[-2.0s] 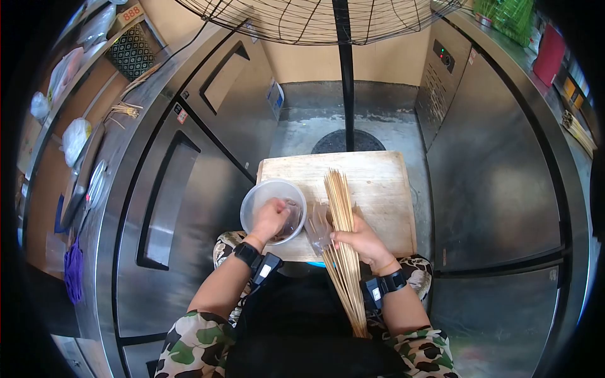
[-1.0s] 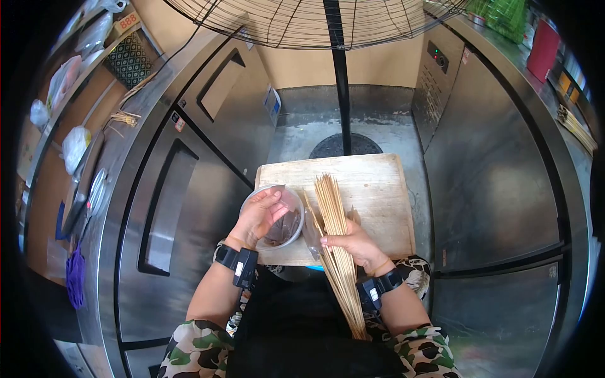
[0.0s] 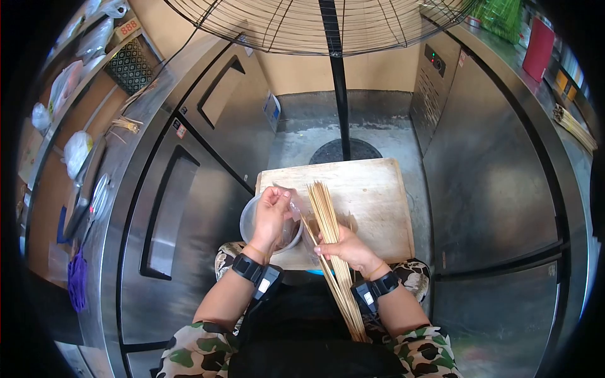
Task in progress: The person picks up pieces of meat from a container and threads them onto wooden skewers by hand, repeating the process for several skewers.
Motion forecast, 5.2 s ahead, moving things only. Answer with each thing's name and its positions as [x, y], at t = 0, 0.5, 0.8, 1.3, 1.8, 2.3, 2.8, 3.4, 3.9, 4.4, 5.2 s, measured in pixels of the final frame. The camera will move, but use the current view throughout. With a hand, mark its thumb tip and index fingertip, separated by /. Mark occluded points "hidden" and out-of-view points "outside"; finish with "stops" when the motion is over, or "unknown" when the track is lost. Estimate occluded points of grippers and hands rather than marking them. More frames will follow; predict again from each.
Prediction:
thin pinkish meat slice: [293, 200] [306, 214] [300, 205] [304, 209] [311, 214] [317, 220] [315, 221] hidden hidden hidden hidden
thin pinkish meat slice: hidden hidden hidden hidden hidden hidden hidden [285, 199] [285, 187] [288, 196] [296, 203]
left hand: [288, 193]/[286, 193] [298, 207]/[304, 204] [289, 195]/[287, 191] [294, 199]/[297, 193] [309, 218]/[300, 203] [315, 243]/[315, 231] [290, 233]/[281, 229] [275, 194]/[276, 192] [279, 178]/[281, 178] [284, 191]/[284, 190] [286, 195]/[289, 193]
right hand: [316, 250]/[320, 239] [317, 248]/[320, 236] [316, 250]/[319, 237] [315, 249]/[319, 237] [322, 241]/[326, 230] [326, 243]/[326, 225] [330, 241]/[326, 229] [319, 246]/[322, 236] [315, 250]/[317, 238] stops

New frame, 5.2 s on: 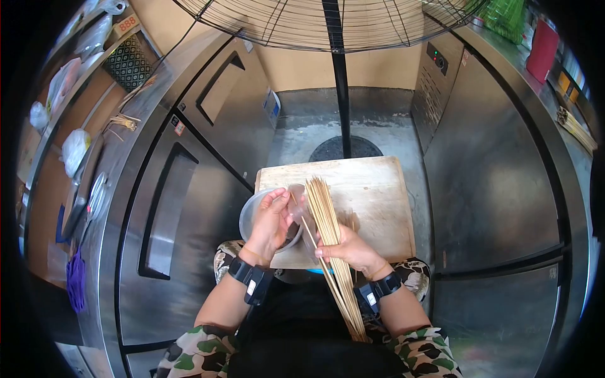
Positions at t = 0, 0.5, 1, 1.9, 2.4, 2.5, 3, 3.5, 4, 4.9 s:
thin pinkish meat slice: [297, 202] [300, 202] [313, 213] [316, 224] hidden hidden hidden hidden hidden hidden
thin pinkish meat slice: hidden hidden hidden hidden [280, 212] [276, 205] [285, 186] [301, 194] [304, 206] [311, 212]
left hand: [286, 194]/[290, 191] [291, 196]/[291, 189] [311, 223]/[304, 206] [273, 229]/[274, 224] [276, 207]/[281, 204] [275, 203]/[281, 200] [285, 183]/[288, 178] [301, 201]/[302, 197] [300, 199]/[304, 195] [305, 206]/[306, 197]
right hand: [316, 252]/[317, 238] [318, 250]/[319, 236] [324, 245]/[323, 231] [332, 241]/[326, 225] [327, 243]/[321, 224] [327, 244]/[321, 225] [320, 247]/[318, 233] [319, 246]/[321, 232] stops

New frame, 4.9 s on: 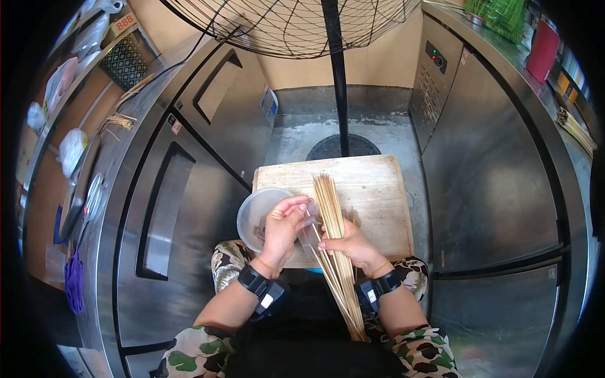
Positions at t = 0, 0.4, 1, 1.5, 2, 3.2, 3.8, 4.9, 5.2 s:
thin pinkish meat slice: [309, 212] [313, 212] [321, 220] [319, 219] hidden hidden hidden hidden hidden
thin pinkish meat slice: hidden hidden hidden hidden [274, 219] [288, 187] [293, 191] [299, 199] [304, 201]
left hand: [303, 205]/[304, 196] [313, 222]/[300, 203] [296, 213]/[297, 209] [265, 235]/[267, 232] [266, 207]/[278, 208] [286, 186]/[291, 178] [291, 188]/[295, 180] [289, 187]/[290, 178] [295, 190]/[300, 183]
right hand: [320, 244]/[321, 228] [324, 243]/[324, 227] [335, 236]/[330, 219] [334, 236]/[330, 222] [327, 240]/[330, 229] [319, 247]/[320, 232] stops

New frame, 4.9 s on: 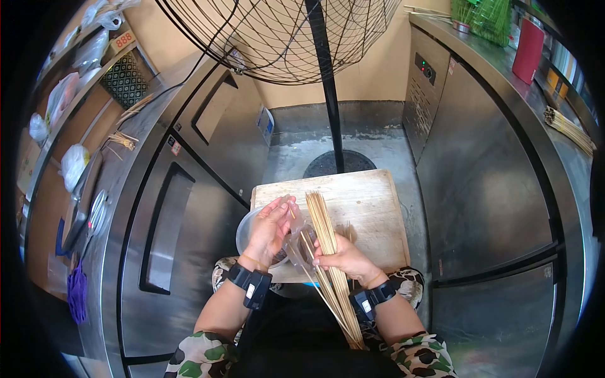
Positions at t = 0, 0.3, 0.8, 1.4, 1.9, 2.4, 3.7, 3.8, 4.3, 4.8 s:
thin pinkish meat slice: [294, 216] [298, 218] [303, 225] [312, 231] [310, 232] hidden hidden hidden hidden hidden
thin pinkish meat slice: hidden hidden hidden hidden hidden [267, 237] [295, 210] [300, 214] [302, 216] [306, 223]
left hand: [284, 205]/[285, 196] [289, 208]/[294, 201] [305, 236]/[298, 217] [264, 256]/[267, 246] [268, 250]/[266, 248] [259, 226]/[263, 227] [293, 202]/[296, 199] [297, 207]/[301, 203] [294, 209]/[295, 201] [301, 216]/[302, 210]
right hand: [316, 261]/[315, 246] [316, 261]/[316, 245] [320, 256]/[322, 243] [325, 252]/[323, 235] [327, 251]/[323, 239] [324, 250]/[323, 239] [316, 257]/[319, 246] stops

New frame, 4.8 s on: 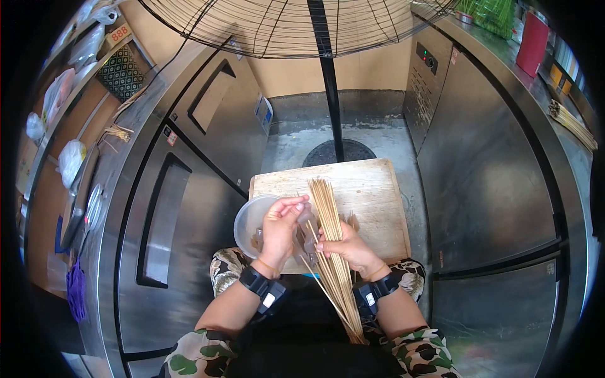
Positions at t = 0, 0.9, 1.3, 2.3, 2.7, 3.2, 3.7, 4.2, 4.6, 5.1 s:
thin pinkish meat slice: [305, 213] [313, 227] hidden hidden hidden hidden hidden hidden hidden hidden
thin pinkish meat slice: hidden hidden hidden [271, 232] [269, 209] [281, 188] [286, 192] [290, 203] [290, 204] [295, 204]
left hand: [300, 206]/[301, 199] [265, 231]/[265, 223] [264, 237]/[265, 231] [257, 209]/[261, 216] [256, 199]/[267, 196] [269, 179]/[276, 177] [287, 191]/[287, 178] [284, 192]/[292, 185] [284, 190]/[281, 181] [288, 195]/[296, 189]
right hand: [319, 245]/[321, 233] [327, 241]/[328, 220] [326, 241]/[325, 226] [326, 238]/[324, 228] [320, 240]/[320, 230] stops

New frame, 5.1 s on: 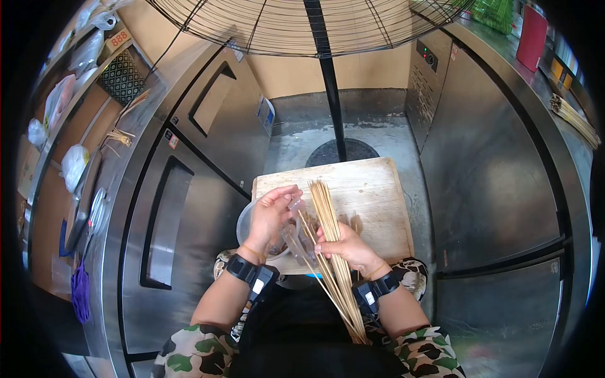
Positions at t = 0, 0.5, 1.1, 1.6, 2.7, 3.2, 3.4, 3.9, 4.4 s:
thin pinkish meat slice: [296, 205] [301, 206] [312, 225] hidden hidden hidden hidden hidden hidden
thin pinkish meat slice: hidden hidden hidden [280, 224] [288, 188] [294, 184] [294, 187] [305, 202] [302, 198]
left hand: [288, 196]/[296, 190] [301, 213]/[289, 193] [268, 225]/[266, 219] [283, 227]/[283, 224] [287, 186]/[291, 182] [294, 185]/[300, 183] [294, 188]/[298, 185] [301, 196]/[306, 192] [293, 189]/[299, 182]
right hand: [318, 247]/[319, 235] [320, 244]/[323, 232] [327, 240]/[328, 222] [330, 239]/[328, 228] [320, 240]/[323, 233] stops

